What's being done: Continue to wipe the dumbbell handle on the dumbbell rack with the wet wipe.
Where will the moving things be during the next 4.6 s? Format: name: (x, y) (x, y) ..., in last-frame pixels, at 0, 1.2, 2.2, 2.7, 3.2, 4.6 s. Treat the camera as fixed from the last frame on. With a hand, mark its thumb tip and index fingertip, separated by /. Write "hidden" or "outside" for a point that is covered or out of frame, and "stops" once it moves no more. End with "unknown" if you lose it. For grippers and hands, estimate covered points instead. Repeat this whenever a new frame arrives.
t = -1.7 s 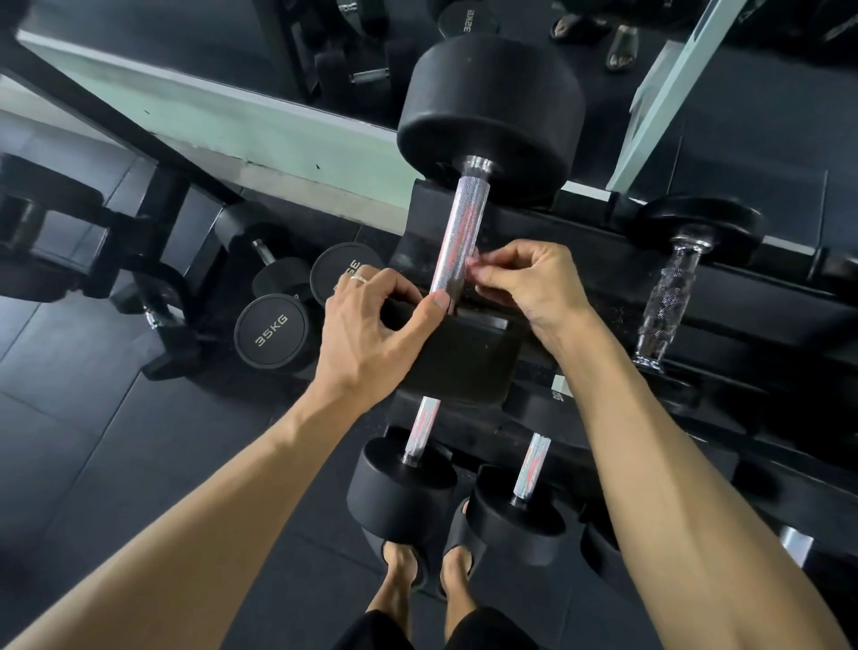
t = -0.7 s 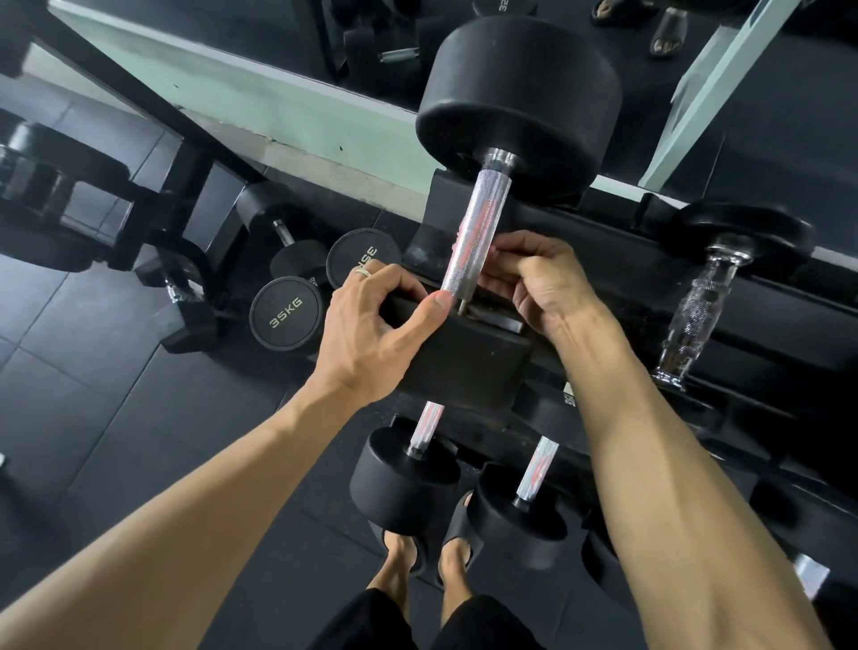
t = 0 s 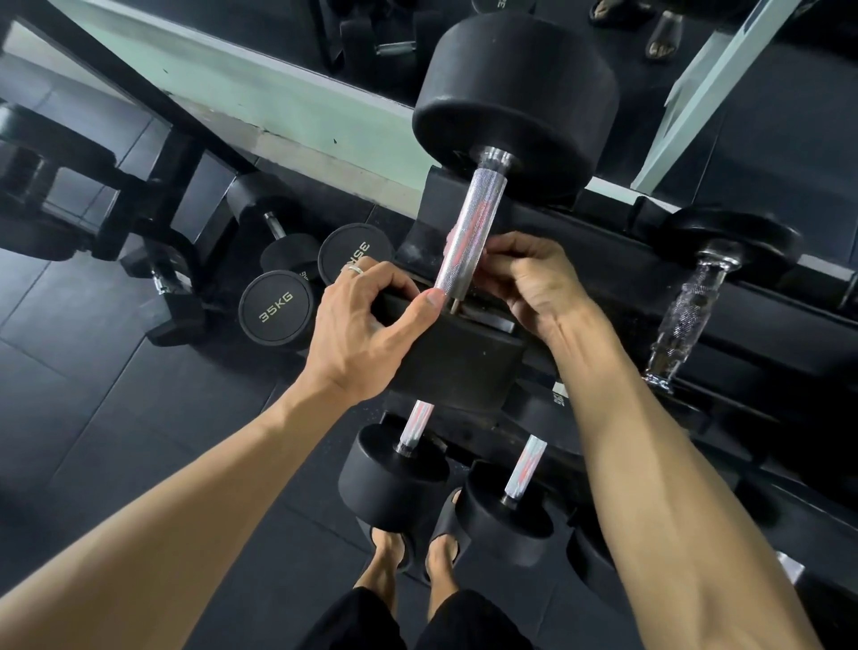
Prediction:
pink-stained crumpled wet wipe: (477, 255) (505, 204) (481, 267) (460, 240) (460, 190) (461, 228)
left hand: (435, 289)/(416, 305) (430, 289)/(416, 306) (430, 290)/(416, 306) (454, 233)/(462, 215) (467, 205)/(447, 194) (466, 242)/(469, 234)
right hand: (473, 270)/(480, 254) (492, 205)/(497, 199) (476, 277)/(478, 263) (469, 247)/(464, 229) (498, 296)/(480, 287) (465, 293)/(461, 298)

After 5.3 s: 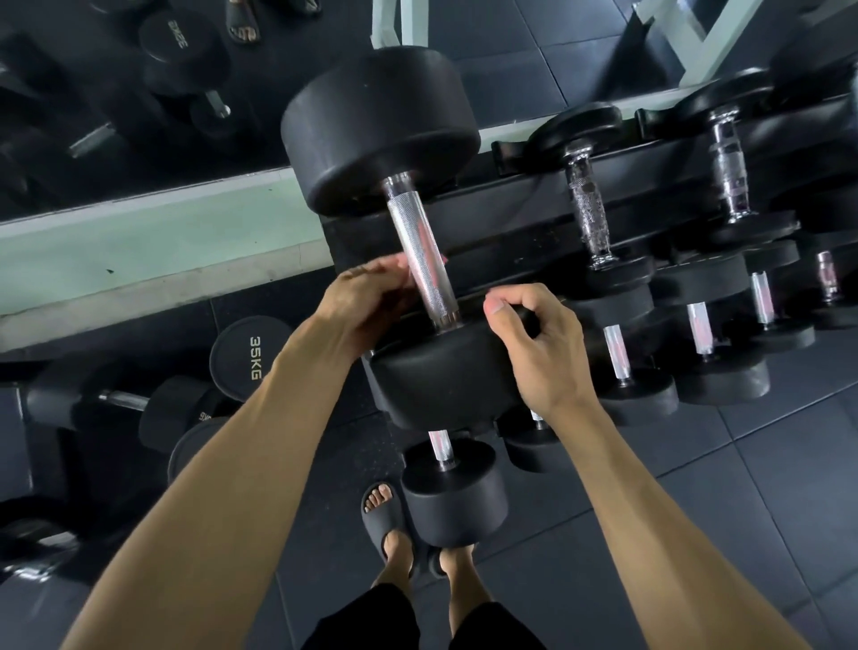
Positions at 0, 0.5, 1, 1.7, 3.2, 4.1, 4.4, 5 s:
pink-stained crumpled wet wipe: (406, 265) (415, 291) (395, 239) hidden (427, 296) (397, 215) (403, 222) (410, 211)
left hand: (409, 279)/(431, 266) (409, 295)/(416, 287) (399, 249)/(400, 238) (410, 328)/(427, 317) (439, 296)/(421, 293) (407, 229)/(393, 216) (412, 231)/(399, 221) (419, 221)/(414, 208)

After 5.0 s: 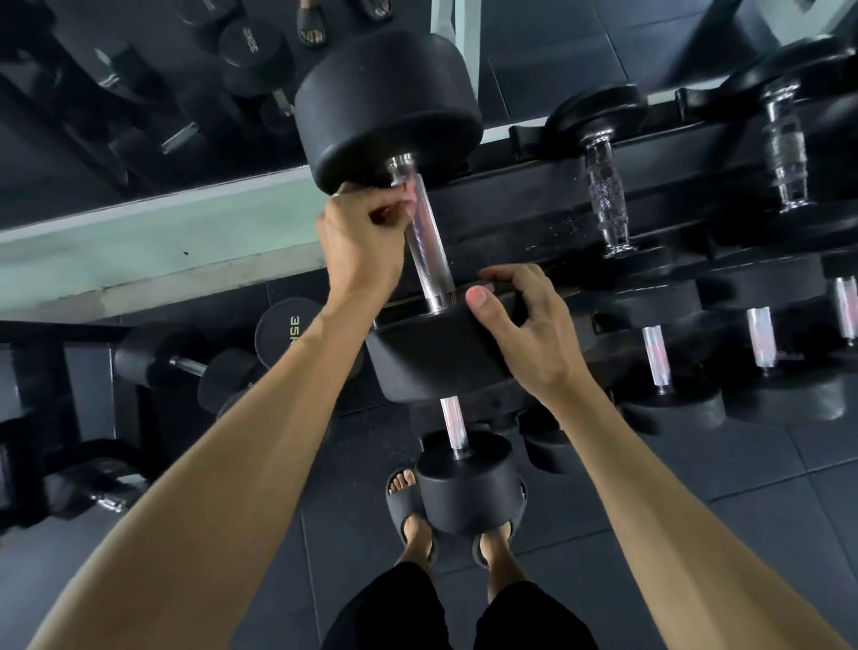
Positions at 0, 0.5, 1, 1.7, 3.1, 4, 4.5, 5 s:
pink-stained crumpled wet wipe: (408, 192) (412, 208) (417, 199) (442, 281) (434, 215) (439, 205) (457, 281) (587, 280)
left hand: (416, 201)/(413, 189) (412, 208)/(415, 195) (419, 196)/(413, 185) (453, 273)/(448, 263) (437, 213)/(435, 204) (434, 198)/(438, 201) (458, 272)/(461, 283) (581, 277)/(594, 273)
right hand: (477, 286)/(476, 275) (480, 293)/(475, 280) (481, 294)/(475, 282) (482, 291)/(478, 285) (489, 296)/(475, 272) (491, 297)/(484, 271) (481, 300)/(511, 265) (566, 304)/(590, 263)

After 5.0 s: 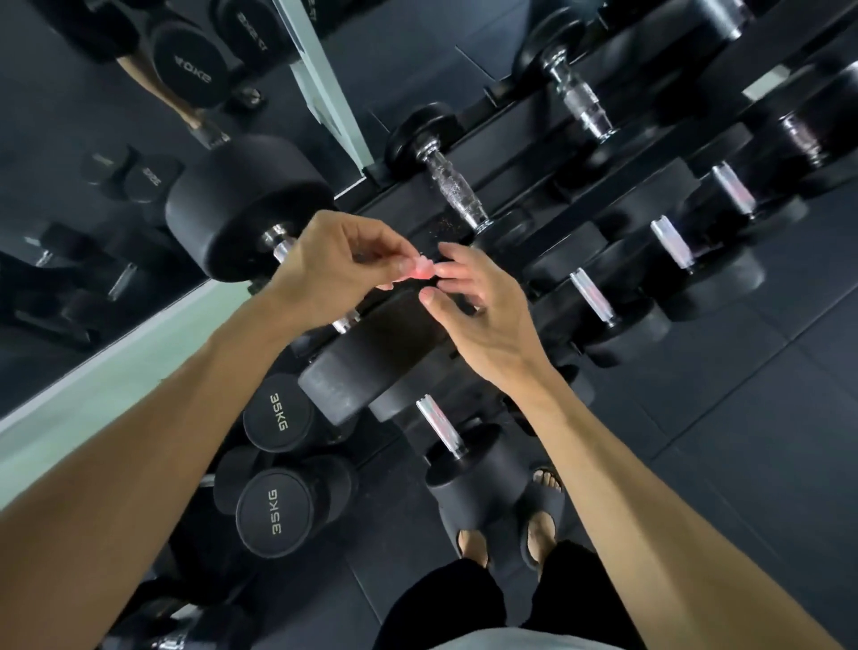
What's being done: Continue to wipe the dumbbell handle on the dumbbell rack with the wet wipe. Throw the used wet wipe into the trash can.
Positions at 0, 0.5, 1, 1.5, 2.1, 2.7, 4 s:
pink-stained crumpled wet wipe: (421, 268) (819, 258) outside outside outside outside hidden
left hand: (417, 268)/(422, 261) (808, 250)/(811, 245) outside outside outside outside outside
right hand: (420, 292)/(432, 253) (825, 263)/(830, 265) outside outside outside outside outside

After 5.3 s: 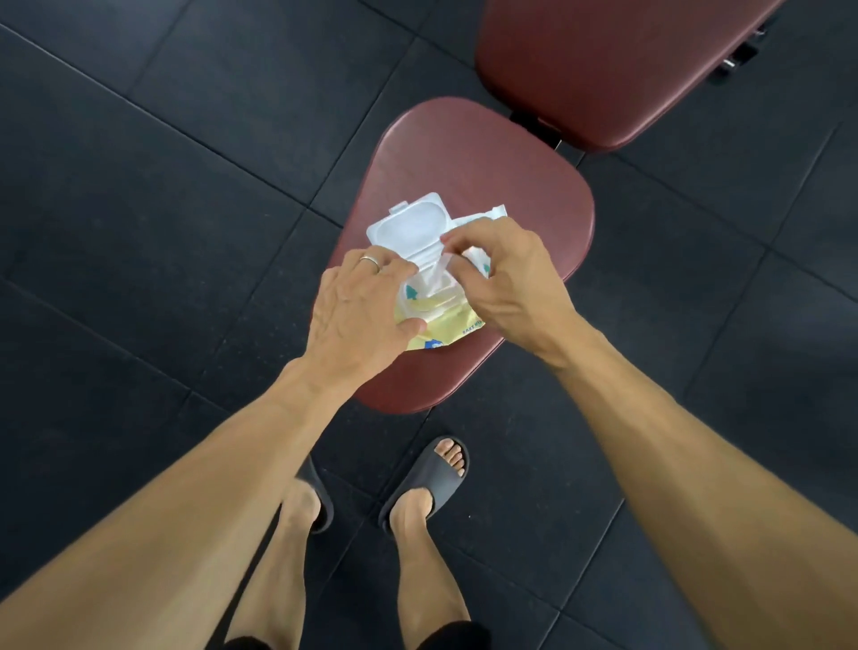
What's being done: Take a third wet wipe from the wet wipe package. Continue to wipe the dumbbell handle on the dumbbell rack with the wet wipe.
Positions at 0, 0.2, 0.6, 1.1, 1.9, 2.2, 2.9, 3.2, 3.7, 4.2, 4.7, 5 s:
white wet wipe: (437, 272) (439, 260) (440, 250) (364, 253) outside outside outside outside outside outside outside outside
left hand: (423, 321)/(411, 268) (428, 319)/(410, 259) (426, 248)/(429, 267) (305, 191)/(322, 206) outside outside outside outside outside outside outside outside
right hand: (452, 257)/(447, 259) (453, 230)/(446, 238) (442, 208)/(436, 210) (392, 205)/(398, 248) outside outside outside outside outside outside outside outside

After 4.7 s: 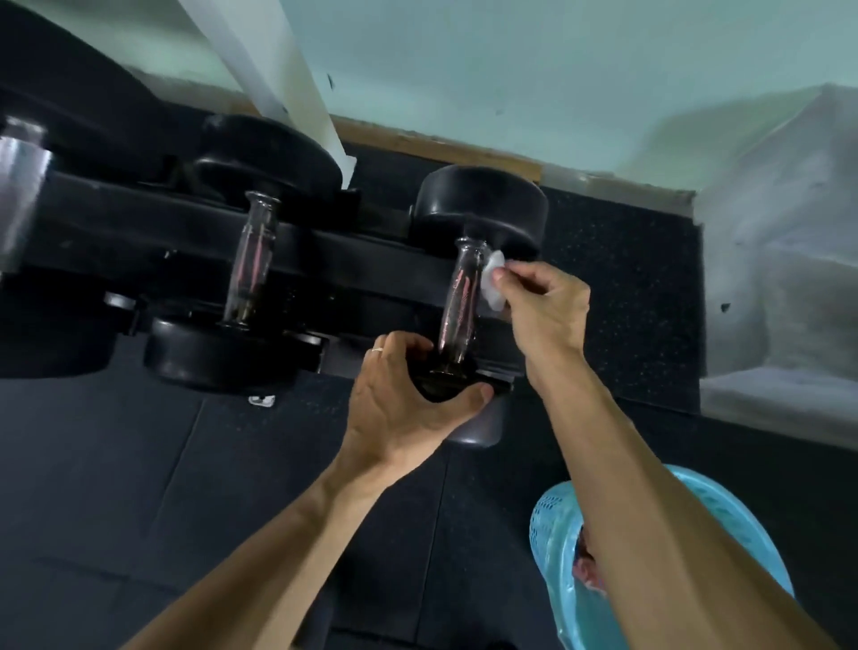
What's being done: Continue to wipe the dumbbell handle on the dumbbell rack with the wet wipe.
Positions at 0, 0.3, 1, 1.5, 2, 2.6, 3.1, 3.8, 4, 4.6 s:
white wet wipe: (493, 280) (475, 328) (470, 320) (460, 340) (459, 324) (430, 318) (457, 286) (424, 334) (421, 277) (460, 348)
left hand: (491, 390)/(435, 349) (471, 383)/(426, 346) (466, 386)/(423, 346) (486, 402)/(428, 341) (452, 392)/(410, 340) (453, 395)/(410, 337) (453, 395)/(410, 339) (452, 394)/(410, 340) (453, 393)/(410, 340) (469, 403)/(420, 342)
right hand: (492, 269)/(497, 260) (472, 317)/(467, 307) (464, 312)/(462, 300) (456, 347)/(454, 340) (455, 320)/(443, 326) (452, 327)/(434, 318) (464, 303)/(442, 283) (448, 329)/(423, 315) (447, 293)/(428, 278) (461, 353)/(453, 340)

